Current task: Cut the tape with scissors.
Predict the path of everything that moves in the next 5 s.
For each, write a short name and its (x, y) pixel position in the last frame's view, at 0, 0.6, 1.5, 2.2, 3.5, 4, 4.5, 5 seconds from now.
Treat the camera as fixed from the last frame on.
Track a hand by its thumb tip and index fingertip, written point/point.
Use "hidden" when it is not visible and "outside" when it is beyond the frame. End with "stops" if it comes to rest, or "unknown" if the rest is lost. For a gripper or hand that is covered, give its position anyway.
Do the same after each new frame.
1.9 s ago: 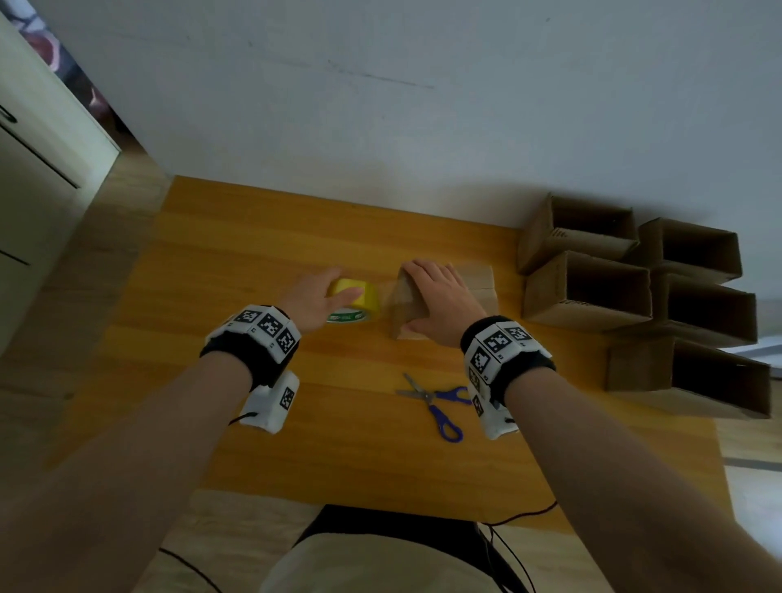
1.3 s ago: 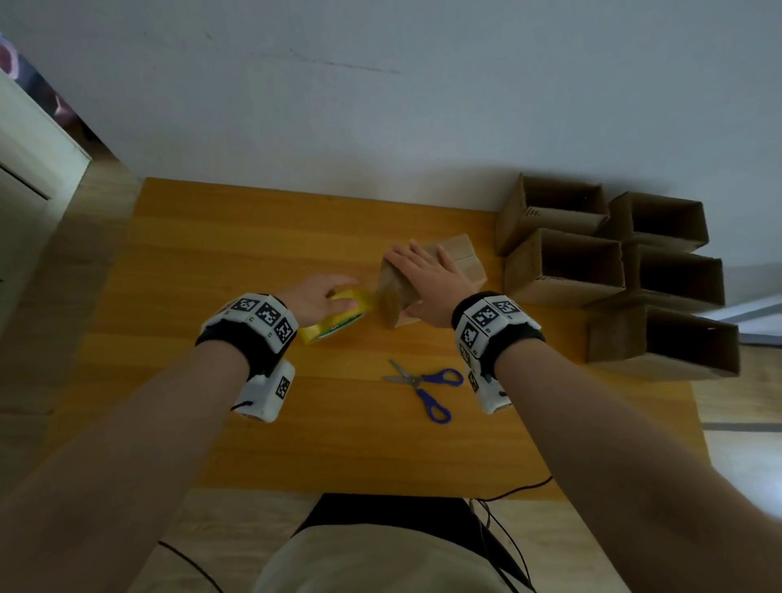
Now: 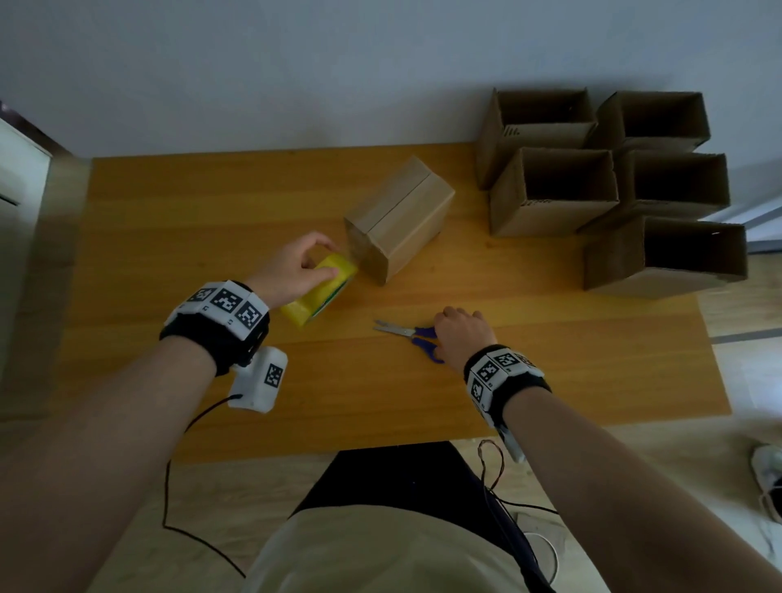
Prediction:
yellow tape roll: (319, 289) (305, 296) (300, 299) (295, 297) (285, 266) (287, 287) (292, 295) (296, 277)
blue-handled scissors: (415, 336) (409, 319) (383, 281) (382, 278) (387, 285) (388, 292) (389, 292) (382, 293)
left hand: (338, 270)/(339, 255) (333, 271)/(336, 254) (330, 270)/(335, 250) (329, 269)/(335, 250) (310, 263)/(302, 262) (325, 304)/(328, 267) (320, 288)/(329, 264) (319, 250)/(357, 215)
right hand: (437, 342)/(440, 323) (408, 335)/(417, 331) (382, 284)/(391, 310) (382, 284)/(389, 305) (383, 295)/(394, 307) (379, 303)/(398, 310) (379, 306)/(402, 308) (371, 309)/(394, 318)

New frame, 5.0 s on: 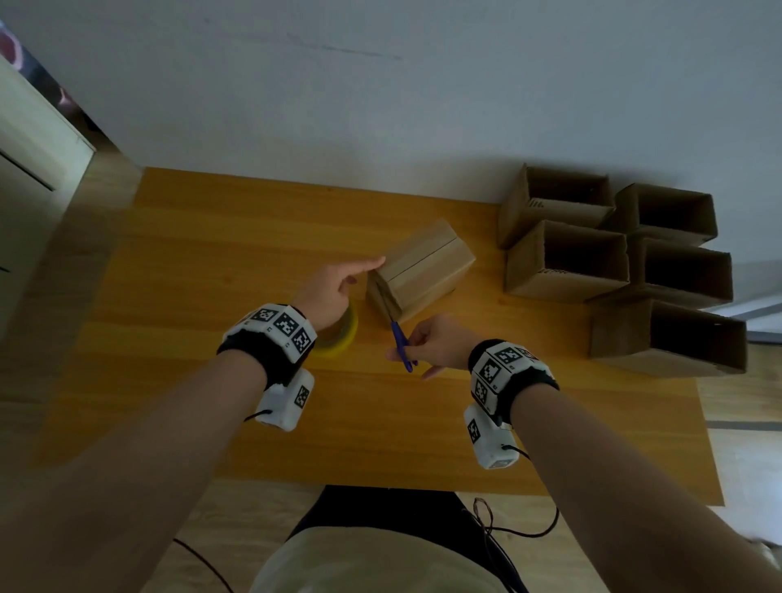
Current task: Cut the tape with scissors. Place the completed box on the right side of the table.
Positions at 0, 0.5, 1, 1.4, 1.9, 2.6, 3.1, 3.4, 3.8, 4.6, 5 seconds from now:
small cardboard box: (420, 271) (420, 271) (423, 266) (418, 272) (418, 275) (420, 270) (420, 272) (424, 276) (421, 276) (418, 275) (436, 237)
blue-handled scissors: (398, 335) (404, 351) (397, 356) (396, 350) stops
left hand: (344, 285)/(386, 259) (377, 270)/(384, 255) (405, 309)/(400, 254) (379, 295)/(401, 248) (376, 292)/(405, 244) (407, 282)/(406, 243) (417, 290)/(395, 244) (411, 281)/(384, 241) (399, 251)/(375, 238) (374, 193)/(383, 236) (403, 184)/(414, 203)
right hand: (385, 349)/(406, 360) (407, 372)/(427, 365) (414, 363)/(421, 344) (415, 359)/(416, 348) (414, 357)/(413, 355) (414, 276)/(418, 243) (430, 283)/(450, 245) (429, 280)/(473, 246) (450, 255)/(473, 250) (483, 235)/(465, 270) (488, 222)/(478, 225)

